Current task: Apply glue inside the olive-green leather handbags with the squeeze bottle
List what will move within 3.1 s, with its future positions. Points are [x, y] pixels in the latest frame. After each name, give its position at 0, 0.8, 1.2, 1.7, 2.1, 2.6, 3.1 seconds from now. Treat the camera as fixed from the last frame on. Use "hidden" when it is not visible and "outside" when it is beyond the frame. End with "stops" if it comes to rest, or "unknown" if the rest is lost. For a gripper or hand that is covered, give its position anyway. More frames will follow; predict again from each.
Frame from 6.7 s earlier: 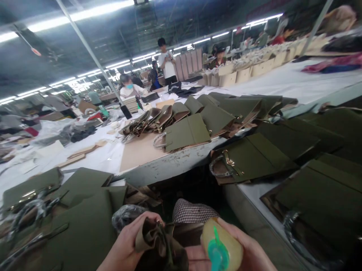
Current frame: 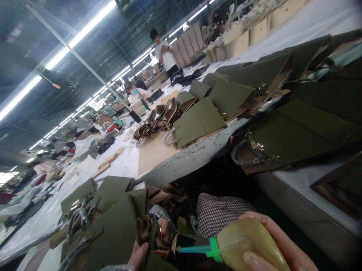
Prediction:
glue squeeze bottle with green nozzle: hidden [251, 222] [259, 224] [270, 228] [276, 231] [297, 241] [309, 247]
olive-green leather handbag: hidden [190, 256] [189, 258] [190, 262] [193, 264] [197, 267] [199, 268]

